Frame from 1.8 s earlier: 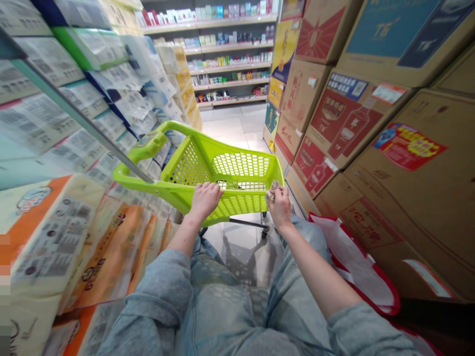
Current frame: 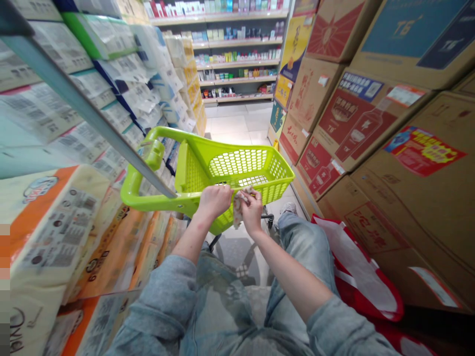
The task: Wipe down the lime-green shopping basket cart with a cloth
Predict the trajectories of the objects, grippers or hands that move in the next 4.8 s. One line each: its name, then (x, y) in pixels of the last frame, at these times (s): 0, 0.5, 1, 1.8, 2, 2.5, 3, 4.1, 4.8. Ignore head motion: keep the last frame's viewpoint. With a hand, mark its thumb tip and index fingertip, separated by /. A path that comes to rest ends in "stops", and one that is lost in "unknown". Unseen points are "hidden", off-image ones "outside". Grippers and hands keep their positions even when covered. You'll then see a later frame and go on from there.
small grayish-white cloth: (242, 203) (273, 195) (264, 203) (264, 203) (265, 211) (261, 207) (262, 211) (257, 206) (257, 205)
right hand: (242, 196)/(239, 191) (278, 189)/(279, 187) (269, 202)/(268, 196) (268, 200)/(266, 196) (267, 205)/(264, 205) (262, 208)/(258, 203) (263, 210)/(259, 206) (263, 203)/(260, 199) (260, 203)/(256, 197)

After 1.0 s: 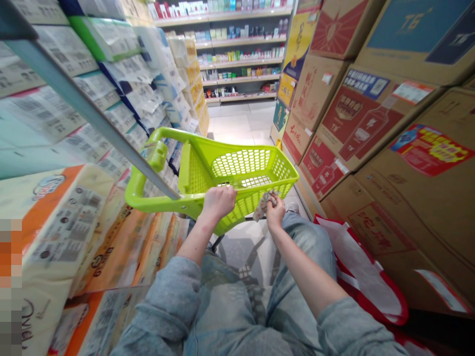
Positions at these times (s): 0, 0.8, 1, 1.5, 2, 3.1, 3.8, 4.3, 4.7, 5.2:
small grayish-white cloth: (266, 203) (266, 203) (266, 211) (262, 207) (264, 211) (259, 206) (258, 205) (260, 210) (256, 210) (261, 191)
right hand: (270, 202)/(269, 196) (270, 200)/(268, 196) (269, 205)/(266, 205) (264, 207)/(260, 203) (265, 210)/(261, 206) (264, 203)/(261, 199) (261, 202)/(258, 197) (261, 206)/(260, 204) (259, 201)/(259, 203) (265, 186)/(264, 182)

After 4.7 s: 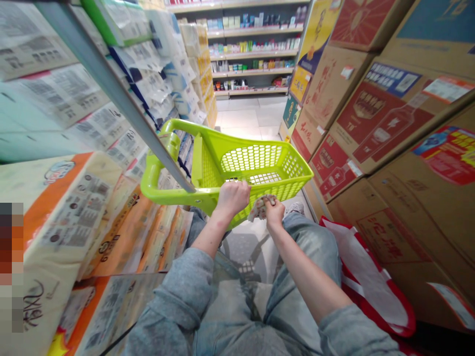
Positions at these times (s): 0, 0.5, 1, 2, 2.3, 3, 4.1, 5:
lime-green shopping basket cart: (236, 172) (235, 171) (234, 174) (234, 171) (234, 171) (234, 171) (228, 176) (226, 175)
small grayish-white cloth: (260, 207) (268, 188) (273, 188) (262, 188) (247, 195) (244, 201) (263, 183) (232, 186)
left hand: (249, 187)/(243, 191) (249, 187)/(243, 191) (242, 191)/(235, 190) (234, 184)/(225, 189) (232, 184)/(225, 189) (233, 183)/(226, 188) (217, 193)/(221, 188) (195, 182)/(188, 190)
right hand: (265, 198)/(264, 200) (273, 183)/(272, 179) (278, 182)/(274, 178) (268, 185)/(266, 184) (252, 189)/(249, 189) (245, 199)/(243, 197) (268, 177)/(264, 175) (235, 187)/(231, 183)

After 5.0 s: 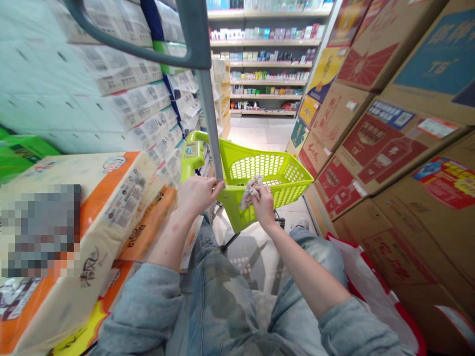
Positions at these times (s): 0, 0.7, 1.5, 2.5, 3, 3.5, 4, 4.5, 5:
lime-green shopping basket cart: (249, 180) (254, 174) stops
small grayish-white cloth: (251, 191) (257, 190) (257, 203) (262, 186) (252, 185) (247, 182) (248, 140) (251, 107) (248, 171)
left hand: (224, 183)/(214, 190) (247, 184)/(233, 185) (249, 182)/(235, 186) (241, 176)/(236, 184) (231, 169)/(229, 182) (217, 161)/(224, 160) (214, 163)/(221, 165) (216, 165)/(223, 169) (216, 167)/(223, 171)
right hand: (254, 192)/(250, 188) (253, 196)/(253, 195) (257, 204)/(254, 199) (263, 177)/(260, 177) (251, 185)/(246, 177) (246, 172)/(245, 164) (243, 133)/(252, 122) (247, 70)/(254, 72) (242, 156)/(244, 159)

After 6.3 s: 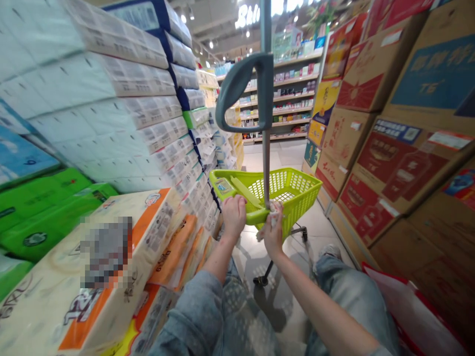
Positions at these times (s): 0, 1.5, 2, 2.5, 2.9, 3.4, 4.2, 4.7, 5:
lime-green shopping basket cart: (267, 196) (268, 190) (263, 191) (260, 192) (256, 194) stops
small grayish-white cloth: (271, 217) hidden hidden (285, 212) (282, 208) (274, 211) (280, 224) (282, 227) (284, 229)
left hand: (240, 199)/(246, 205) (275, 206)/(273, 212) (274, 207)/(273, 212) (270, 205)/(272, 205) (262, 205)/(266, 205) (258, 204)/(262, 206) (260, 205)/(263, 203) (258, 214)/(256, 217) (248, 204)/(245, 195)

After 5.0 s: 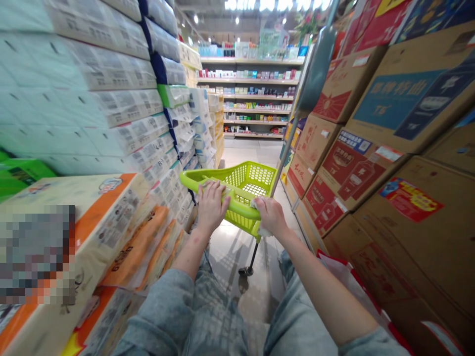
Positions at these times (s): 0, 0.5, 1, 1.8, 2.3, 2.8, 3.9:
small grayish-white cloth: (262, 222) (276, 217) (280, 215) (284, 214) (285, 213) (280, 211) (265, 212)
left hand: (229, 196)/(226, 187) (232, 198)/(229, 188) (236, 200)/(233, 190) (221, 190)/(220, 184) (224, 194)/(221, 187) (228, 195)/(224, 188) (236, 198)/(229, 189)
right hand: (258, 198)/(252, 207) (246, 200)/(251, 206) (248, 202)/(252, 207) (250, 198)/(253, 202) (251, 198)/(253, 196) (248, 193)/(250, 191) (240, 192)/(241, 192)

